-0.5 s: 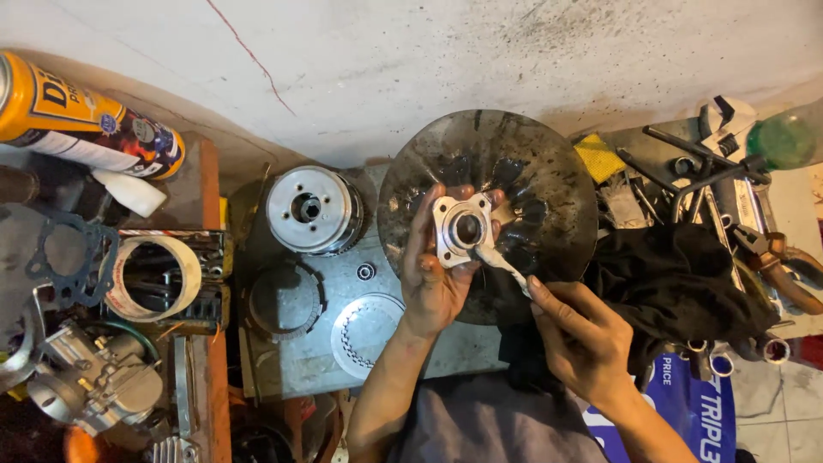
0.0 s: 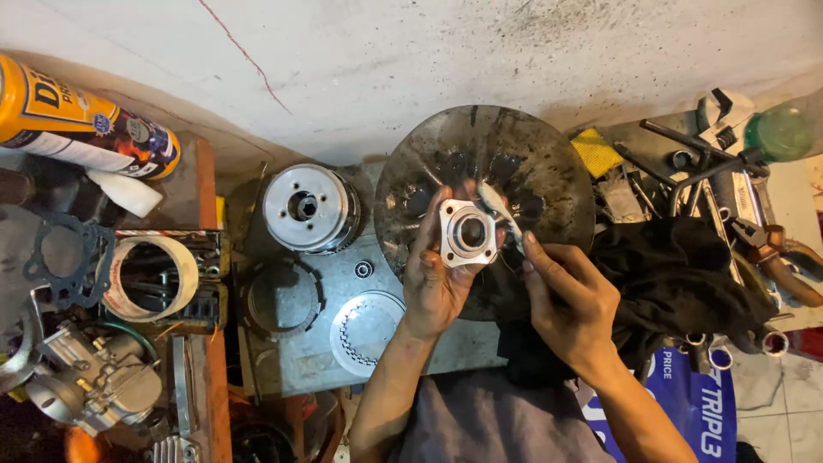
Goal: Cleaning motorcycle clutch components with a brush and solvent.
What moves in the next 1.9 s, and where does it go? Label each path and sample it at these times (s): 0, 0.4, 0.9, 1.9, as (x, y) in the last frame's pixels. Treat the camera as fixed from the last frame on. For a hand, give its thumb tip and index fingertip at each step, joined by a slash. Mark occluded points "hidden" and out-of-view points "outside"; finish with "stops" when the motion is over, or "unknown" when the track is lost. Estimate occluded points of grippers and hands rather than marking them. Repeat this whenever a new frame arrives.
square silver clutch lifter plate with bearing: (469, 233) (494, 247) (508, 255) (484, 250)
white toothbrush: (509, 224) (507, 282) (583, 199) (519, 257)
left hand: (424, 254)/(449, 185) (464, 272)/(478, 195) (477, 254)/(497, 215) (473, 268)/(456, 194)
right hand: (531, 263)/(527, 236) (524, 299)/(517, 276) (542, 241)/(538, 238) (538, 283)/(527, 252)

